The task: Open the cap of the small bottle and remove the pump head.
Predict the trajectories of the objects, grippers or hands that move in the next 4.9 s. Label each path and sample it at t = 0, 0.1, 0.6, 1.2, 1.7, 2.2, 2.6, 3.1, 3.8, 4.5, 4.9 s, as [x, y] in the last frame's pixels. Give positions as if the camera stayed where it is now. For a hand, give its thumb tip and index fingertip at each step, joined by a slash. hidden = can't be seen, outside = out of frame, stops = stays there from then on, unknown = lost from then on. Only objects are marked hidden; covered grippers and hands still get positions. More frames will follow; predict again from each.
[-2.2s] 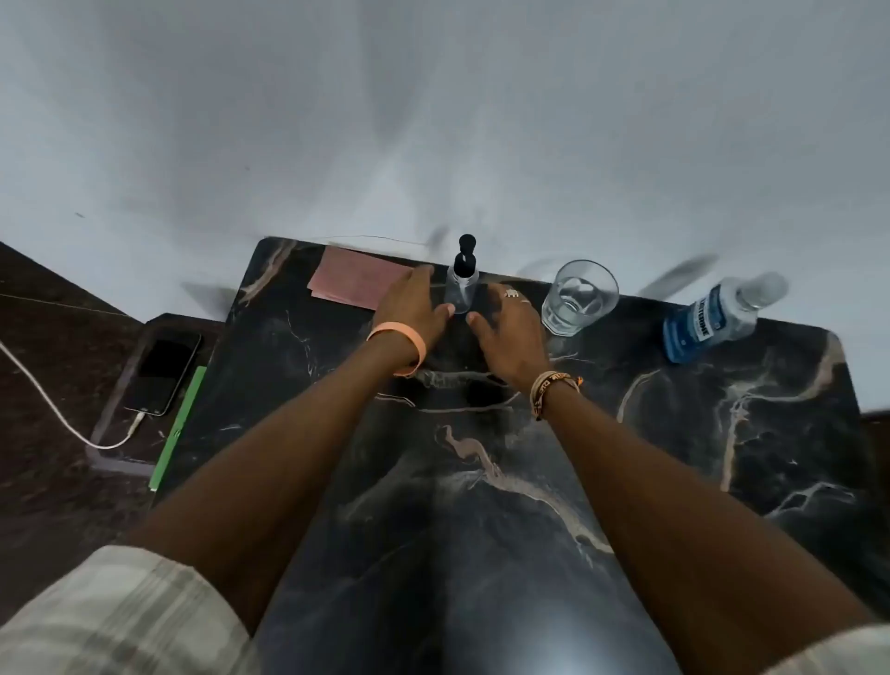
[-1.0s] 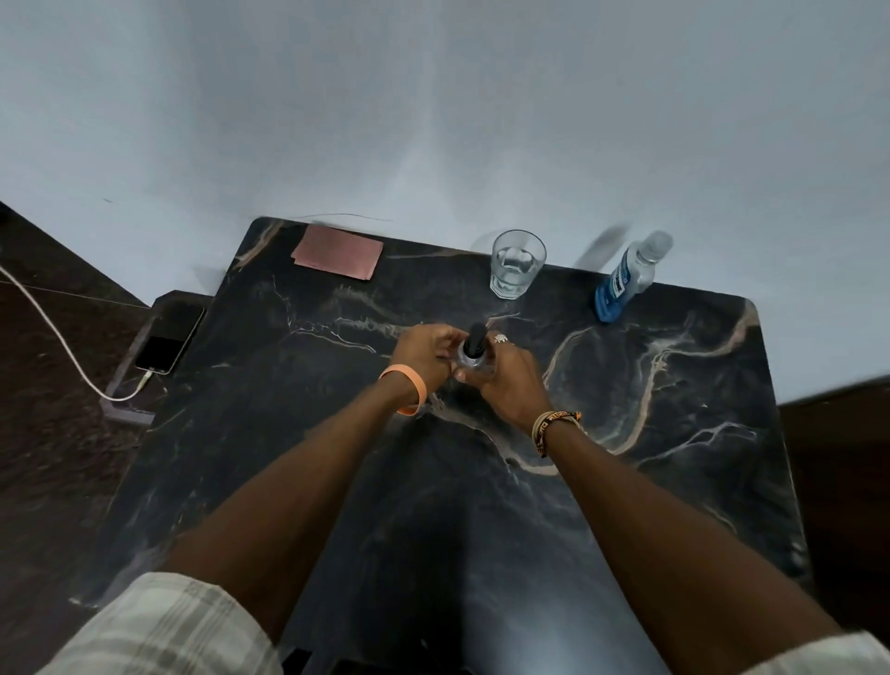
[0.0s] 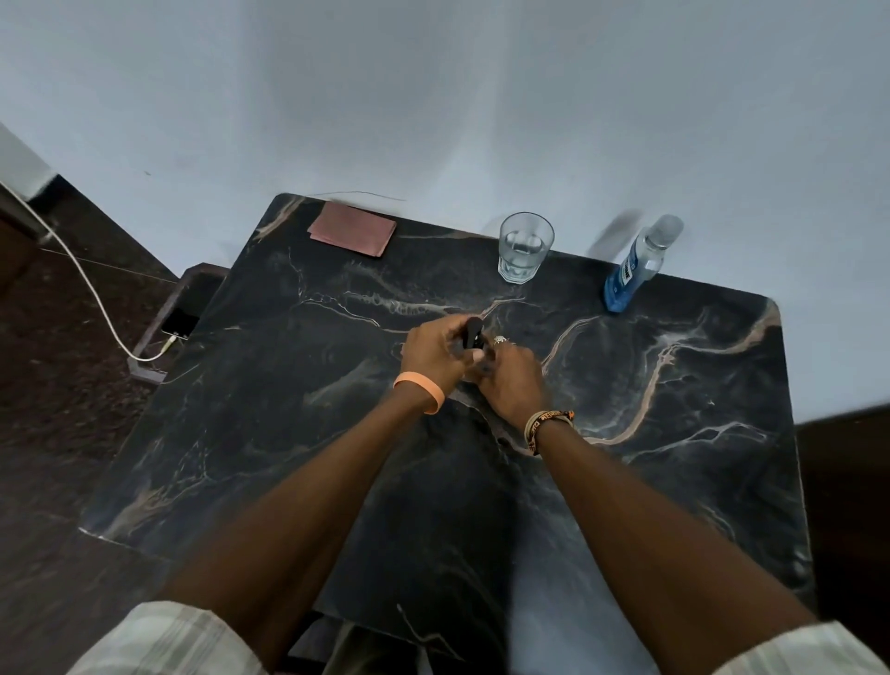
black pump head with white tube: [473, 335] [474, 335] [475, 336] [473, 337] [473, 338] [474, 333] [476, 321] [474, 300] [406, 246] [354, 350] [354, 356]
left hand: [481, 360]/[479, 324] [487, 357]/[478, 317] [486, 364]/[474, 312] [483, 362]/[462, 309] [483, 362]/[481, 323] [486, 356]/[475, 331] [487, 348]/[476, 321] [484, 325]/[475, 299] [412, 242]/[401, 238] [360, 338]/[342, 341] [358, 344]/[344, 345]
right hand: [470, 368]/[483, 358] [472, 365]/[483, 357] [472, 365]/[482, 351] [464, 368]/[477, 355] [464, 368]/[480, 362] [462, 369]/[478, 362] [458, 372]/[486, 317] [478, 333]/[484, 302] [403, 254]/[410, 258] [364, 344]/[353, 350] [357, 349]/[353, 357]

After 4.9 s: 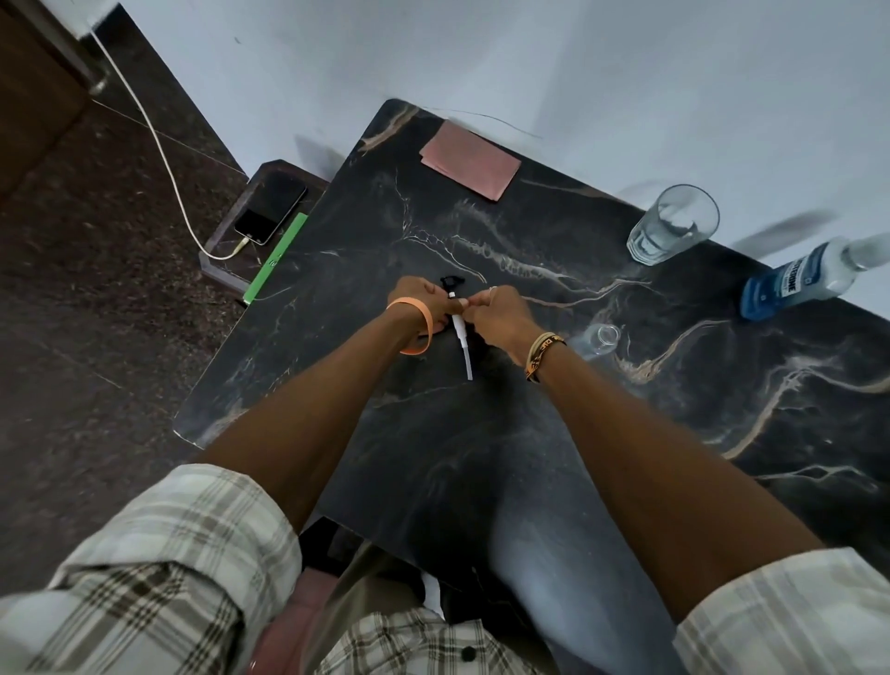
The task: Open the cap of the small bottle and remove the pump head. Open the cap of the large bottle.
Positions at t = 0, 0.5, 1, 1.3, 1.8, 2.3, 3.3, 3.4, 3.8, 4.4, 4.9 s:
large blue mouthwash bottle: [794, 281] [794, 281] [794, 281] [794, 281] [794, 281] [794, 281] [830, 346] [833, 368] [806, 421] [794, 421] [799, 427]
translucent white bottle cap: [869, 252] [869, 252] [869, 252] [869, 252] [869, 252] [869, 252] outside outside outside [870, 412] [878, 417]
left hand: [467, 303]/[451, 301] [463, 308]/[447, 308] [485, 266]/[465, 268] [604, 235]/[583, 227] [815, 295]/[799, 272] [790, 289]/[774, 261] [824, 320]/[852, 315] [832, 348]/[853, 339] [804, 400]/[822, 393] [794, 407]/[813, 390] [860, 416]/[870, 365]
right hand: [464, 309]/[457, 315] [472, 315]/[464, 321] [511, 278]/[509, 267] [631, 250]/[634, 231] [839, 307]/[833, 290] [823, 321]/[864, 320] [853, 342]/[878, 330] [854, 365]/[878, 354] [820, 422]/[850, 406] [804, 416]/[841, 408] [820, 413]/[835, 411]

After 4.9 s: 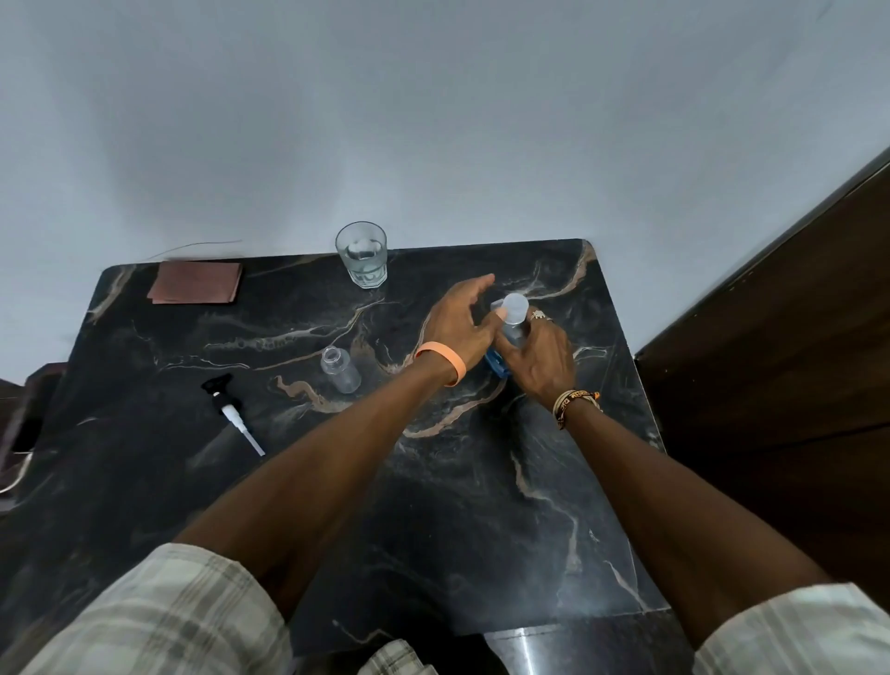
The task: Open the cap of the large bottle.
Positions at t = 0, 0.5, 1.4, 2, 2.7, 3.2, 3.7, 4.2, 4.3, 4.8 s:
translucent white bottle cap: [515, 308] [514, 308] [513, 308] [513, 307] [512, 305] [516, 302] [513, 300] [511, 300] [512, 297] [551, 305]
left hand: [501, 314]/[490, 279] [506, 315]/[512, 284] [518, 325]/[525, 290] [514, 325]/[521, 286] [514, 329]/[520, 276] [513, 324]/[513, 286] [514, 332]/[515, 270] [520, 321]/[515, 283] [520, 317]/[515, 283] [564, 328]/[557, 294]
right hand: [489, 325]/[510, 318] [492, 325]/[510, 328] [493, 329]/[510, 332] [490, 328]/[507, 327] [492, 328]/[508, 327] [488, 328]/[508, 321] [490, 331]/[507, 332] [487, 336]/[509, 319] [479, 342]/[513, 299] [577, 328]/[573, 297]

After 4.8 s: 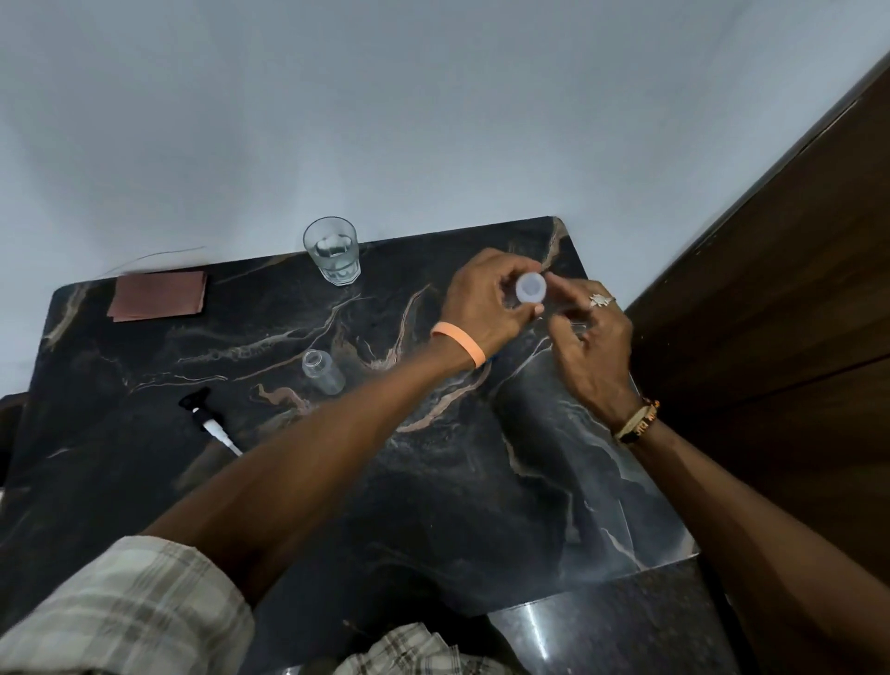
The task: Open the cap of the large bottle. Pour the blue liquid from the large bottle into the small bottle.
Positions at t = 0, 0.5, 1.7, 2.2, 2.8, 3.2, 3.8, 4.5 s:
small clear bottle: [323, 372] [323, 372] [285, 367] [237, 359] [258, 340] [254, 225] outside outside
large blue mouthwash bottle: [483, 322] [481, 319] [481, 319] [482, 320] [473, 305] [405, 194] outside outside
translucent white bottle cap: [530, 288] [524, 403] [523, 423] [523, 423] [523, 423] [523, 423] hidden hidden
left hand: [545, 310]/[535, 277] [521, 414]/[527, 398] [359, 378]/[289, 360] [271, 357]/[260, 365] [282, 358]/[236, 339] [281, 260]/[219, 210] outside outside
right hand: [558, 310]/[550, 278] [539, 410]/[523, 393] [463, 346]/[519, 301] [473, 329]/[488, 319] [462, 318]/[473, 313] [390, 203]/[404, 146] outside outside

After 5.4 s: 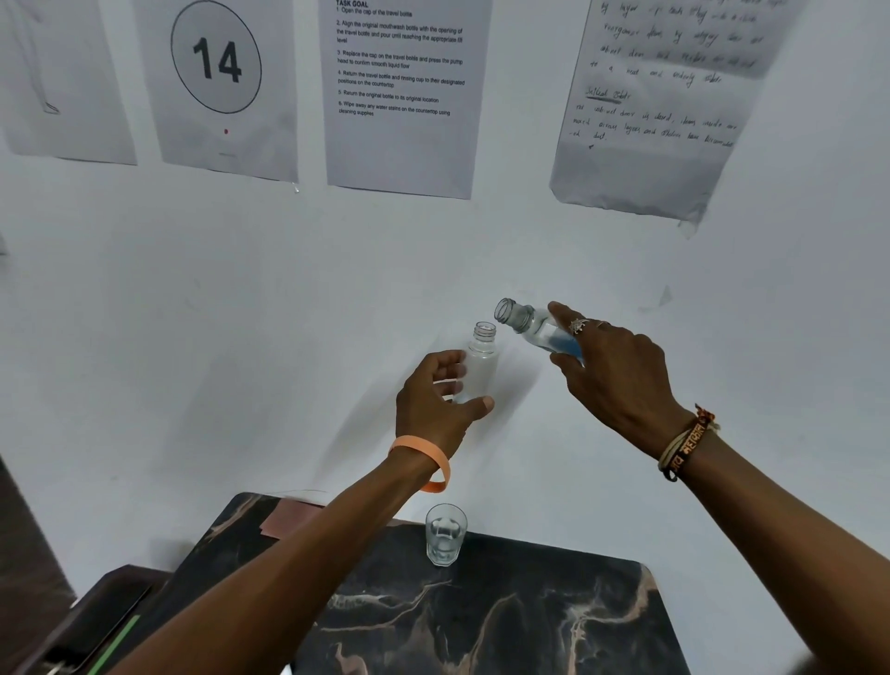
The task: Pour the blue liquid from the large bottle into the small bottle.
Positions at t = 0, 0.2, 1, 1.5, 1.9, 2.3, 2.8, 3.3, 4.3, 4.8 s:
large blue mouthwash bottle: [555, 335] [554, 335] [545, 335] [540, 332] [537, 331] stops
right hand: [559, 353]/[555, 302] [562, 352]/[555, 300] [562, 353]/[548, 304] [560, 349]/[545, 300] [557, 346]/[542, 298] [556, 345]/[538, 298] stops

